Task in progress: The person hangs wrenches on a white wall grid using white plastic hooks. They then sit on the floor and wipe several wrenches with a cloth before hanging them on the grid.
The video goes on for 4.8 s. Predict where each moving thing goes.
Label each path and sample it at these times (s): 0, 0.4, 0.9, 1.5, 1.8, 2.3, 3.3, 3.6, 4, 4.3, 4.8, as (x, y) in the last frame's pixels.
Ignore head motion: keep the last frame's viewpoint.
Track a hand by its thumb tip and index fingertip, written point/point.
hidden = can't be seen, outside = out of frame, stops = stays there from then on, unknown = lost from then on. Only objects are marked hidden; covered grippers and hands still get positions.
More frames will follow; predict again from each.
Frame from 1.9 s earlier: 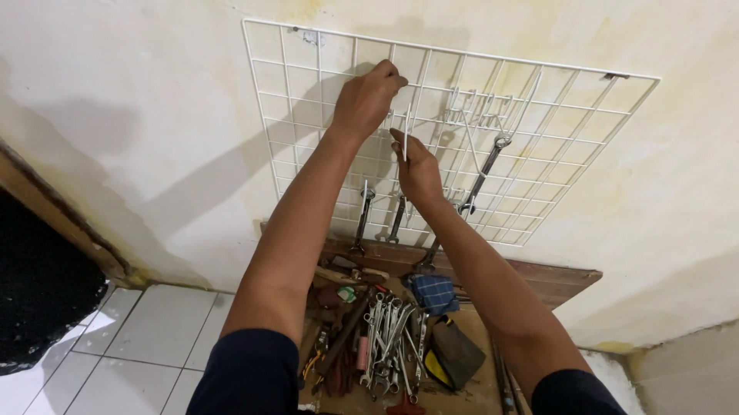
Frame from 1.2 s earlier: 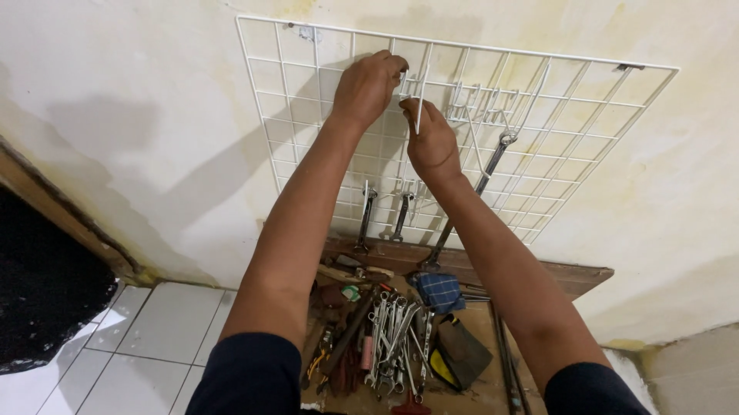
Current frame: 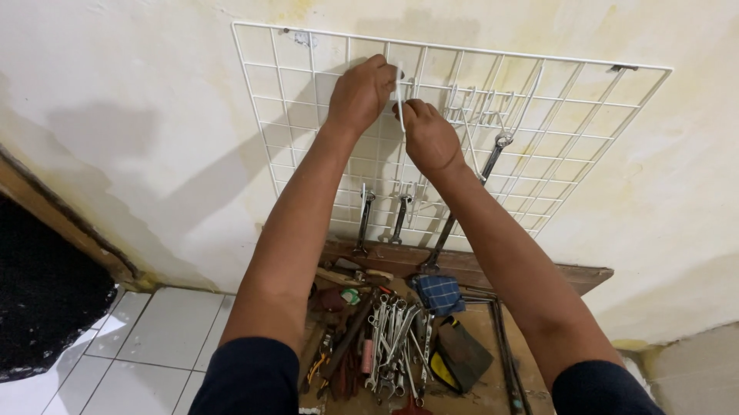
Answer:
white hook: (401, 98) (406, 102) (404, 108) (400, 103) (400, 104) (401, 104) (405, 119) hidden hidden hidden hidden
left hand: (392, 77)/(386, 92) (393, 79)/(400, 73) (394, 81)/(399, 84) (390, 81)/(397, 79) (391, 83)/(397, 76) (389, 83)/(399, 77) (359, 128)/(367, 103) (338, 224)/(330, 199) (333, 298)/(325, 281) (332, 338)/(328, 327) (329, 365)/(310, 358)
right hand: (411, 121)/(400, 110) (407, 121)/(400, 107) (400, 117)/(400, 98) (411, 135)/(414, 103) (423, 125)/(419, 103) (421, 117)/(418, 102) (420, 328)/(424, 328) outside outside outside outside

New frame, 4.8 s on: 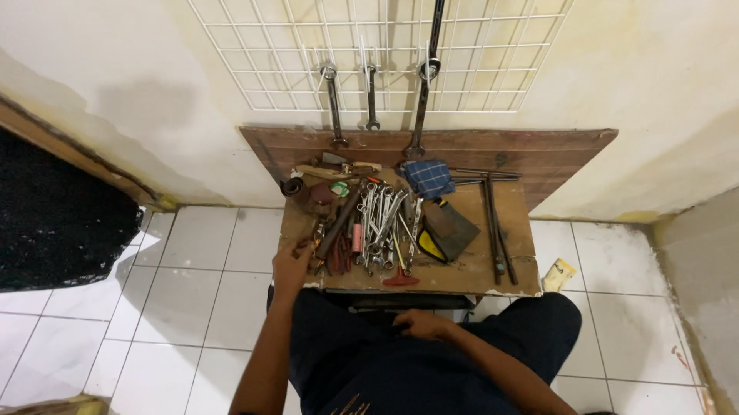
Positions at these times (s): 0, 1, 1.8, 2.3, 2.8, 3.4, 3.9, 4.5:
left hand: (320, 245)/(305, 243) (341, 287)/(336, 279) (358, 265)/(352, 262) (366, 254)/(357, 252) (370, 247)/(364, 244) (385, 262)/(377, 266) (380, 251)/(372, 247) (380, 244)/(373, 242)
right hand: (404, 332)/(389, 326) (391, 322)/(391, 318) (457, 282)/(460, 280) stops

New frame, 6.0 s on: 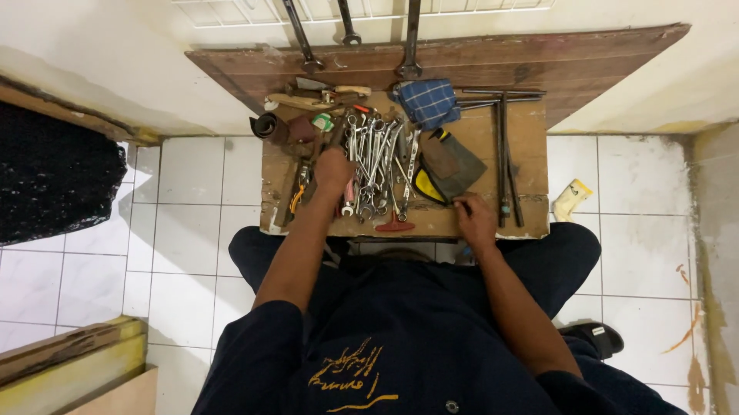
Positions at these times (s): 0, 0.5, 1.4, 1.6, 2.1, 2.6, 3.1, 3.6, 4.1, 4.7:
silver combination wrench: (346, 187) (346, 182) (345, 184) (345, 184) (346, 176) (343, 170) (358, 170) (412, 170) (423, 172) (420, 186)
brown sandpaper piece: (440, 158) (440, 158) (440, 158) (440, 158) (440, 158) (440, 158) (438, 148) (400, 194) (417, 192) hidden
left hand: (352, 165)/(342, 163) (353, 185)/(340, 185) (337, 148)/(326, 139) (351, 167)/(338, 169) (344, 200)/(338, 204) (345, 186)/(349, 196) (352, 188)/(362, 193) (392, 209)/(401, 201) (411, 199)/(418, 205) (405, 207)/(411, 216)
right hand: (456, 203)/(455, 200) (456, 201)/(455, 197) (458, 199)/(455, 196) (456, 201)/(455, 199) (452, 187)/(455, 180) (439, 184)/(451, 161) (440, 165)/(443, 147) (413, 196)/(413, 191) (415, 196)/(412, 189) (460, 192)/(440, 175)

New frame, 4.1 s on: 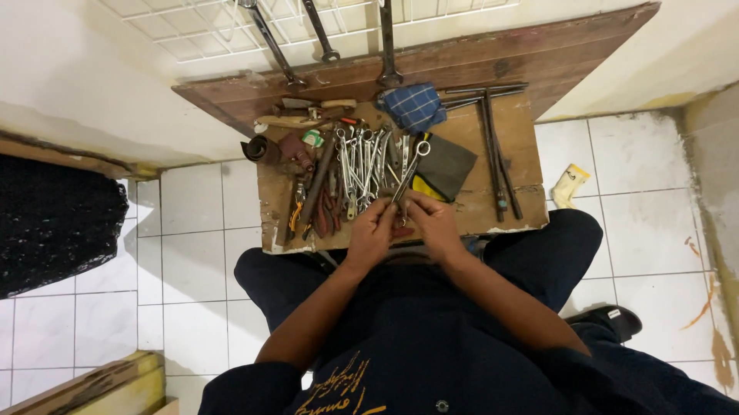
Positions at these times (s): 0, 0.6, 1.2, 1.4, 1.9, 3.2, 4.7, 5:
silver combination wrench: (406, 179) (405, 193) (394, 173) (397, 196) (397, 214) (406, 178) (361, 177) (363, 178)
brown sandpaper piece: (405, 198) hidden hidden hidden hidden (404, 211) (491, 154) (486, 164)
left hand: (398, 205)/(406, 211) (394, 214)/(401, 223) (381, 203)/(391, 207) (385, 215)/(393, 222) (388, 224)/(398, 235) (392, 211)/(392, 224) (354, 203)/(362, 214) (356, 204)/(364, 212)
right hand: (404, 203)/(400, 196) (446, 194)/(424, 180) (430, 214)/(420, 200) (414, 197)/(398, 182) (430, 189)/(409, 171) (399, 190)/(401, 192) (472, 156)/(480, 143) (471, 167)/(481, 156)

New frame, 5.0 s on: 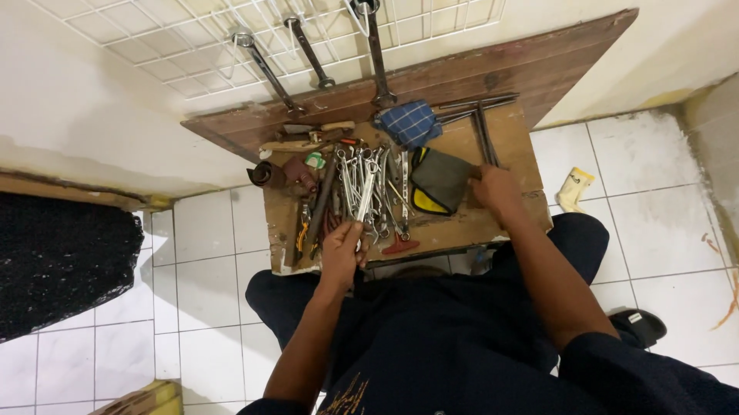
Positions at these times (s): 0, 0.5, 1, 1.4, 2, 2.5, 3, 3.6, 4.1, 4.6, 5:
silver combination wrench: (365, 198) (365, 208) (370, 205) (387, 194) (391, 183) (386, 175) (396, 183) (382, 166) (386, 169) (386, 163) (386, 159)
brown sandpaper piece: (475, 174) (427, 193) stops
gray and yellow cloth: (441, 181) (436, 180) (461, 170) (441, 175) (395, 194) (398, 231) (402, 201) (384, 218) (377, 215) (402, 188) (374, 208)
left hand: (359, 224)/(368, 231) (361, 229)/(370, 233) (367, 225)/(375, 230) (383, 219)/(392, 221) (383, 208)/(395, 220) (372, 208)/(388, 215) (393, 221)/(395, 224) (369, 217)/(378, 237) (368, 236)/(363, 219) (394, 233)/(396, 232) (388, 243)/(369, 211)
right hand: (470, 182)/(480, 172) (446, 181)/(457, 152) (466, 176)/(487, 157) (442, 182)/(458, 160) (393, 221)/(404, 193) (399, 233)/(382, 217) (413, 165)/(404, 163) (374, 189)/(371, 186) (373, 195)/(374, 187) (391, 161)/(403, 137) (373, 180)/(373, 172)

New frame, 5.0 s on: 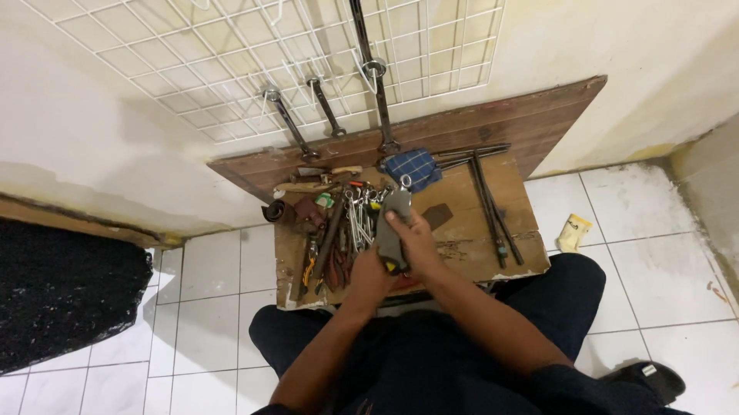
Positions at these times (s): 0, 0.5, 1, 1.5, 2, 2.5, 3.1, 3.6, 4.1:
silver combination wrench: (400, 198) (390, 194) (406, 257) (405, 249) (434, 264) (433, 273) hidden hidden hidden
gray and yellow cloth: (391, 228) (386, 228) (406, 210) (410, 197) (452, 221) (447, 236) (442, 224) (448, 182) (435, 195)
long dark wrench: (360, 28) (360, 28) (360, 28) (360, 28) (360, 28) outside outside stops
left hand: (401, 276)/(383, 246) (394, 254)/(393, 263) (392, 259)/(397, 244) (385, 244)/(392, 245) outside outside (336, 13)/(330, 15) (416, 222)/(425, 224) (411, 230)/(414, 228)
right hand: (388, 214)/(388, 208) (378, 215)/(381, 214) (408, 189)/(402, 197) (416, 172)/(410, 181) (459, 201)/(451, 200) (454, 213)/(447, 214) (440, 198)/(455, 205) (468, 161)/(456, 161) (428, 172)/(435, 193)

